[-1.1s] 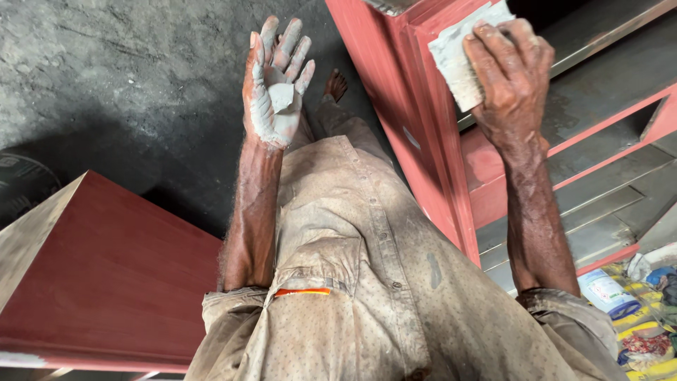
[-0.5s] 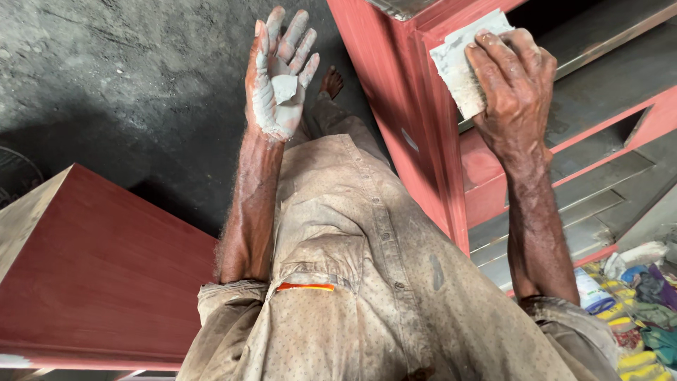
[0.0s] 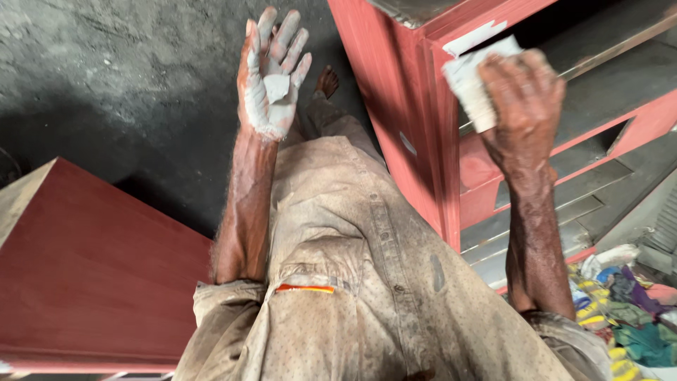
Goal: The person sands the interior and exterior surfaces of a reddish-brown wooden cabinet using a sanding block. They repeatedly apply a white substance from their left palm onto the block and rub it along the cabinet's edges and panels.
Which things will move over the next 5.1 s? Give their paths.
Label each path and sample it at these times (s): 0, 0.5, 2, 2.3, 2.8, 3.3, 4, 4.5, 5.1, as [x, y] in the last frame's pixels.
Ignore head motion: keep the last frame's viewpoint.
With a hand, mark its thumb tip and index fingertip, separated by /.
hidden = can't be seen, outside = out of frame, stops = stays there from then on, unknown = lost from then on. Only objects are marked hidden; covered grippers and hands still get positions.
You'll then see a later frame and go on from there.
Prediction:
flat white-coated sanding block: [483, 83] [478, 79] [471, 91] [474, 99] [473, 80] [479, 82] [486, 88] [482, 88] [392, 120]
lump of white putty: [276, 87] [275, 93] [258, 95] [255, 94] [257, 93] [263, 93] [268, 96] [262, 98] [330, 85]
left hand: [246, 40]/[272, 11] [244, 49]/[271, 20] [226, 48]/[255, 24] [222, 47]/[253, 23] [224, 45]/[255, 19] [230, 47]/[261, 22] [236, 53]/[264, 27] [229, 59]/[257, 33] [279, 30]/outside
right hand: [471, 90]/[480, 64] [488, 105]/[475, 66] [463, 103]/[472, 77] [464, 103]/[476, 80] [464, 99]/[478, 73] [477, 97]/[484, 68] [496, 114]/[490, 74] [502, 118]/[483, 85] [387, 125]/[394, 95]

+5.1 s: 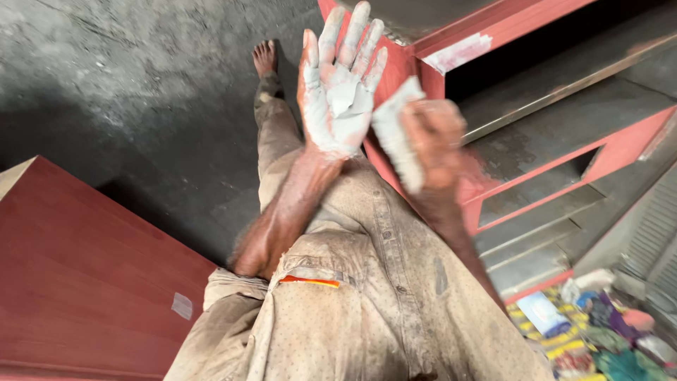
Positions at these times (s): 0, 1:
flat white-coated sanding block: [402, 133] [384, 102]
lump of white putty: [342, 97] [319, 73]
left hand: [299, 41]/[338, 8] [298, 48]/outside
right hand: [396, 138]/[406, 110] [379, 123]/[369, 102]

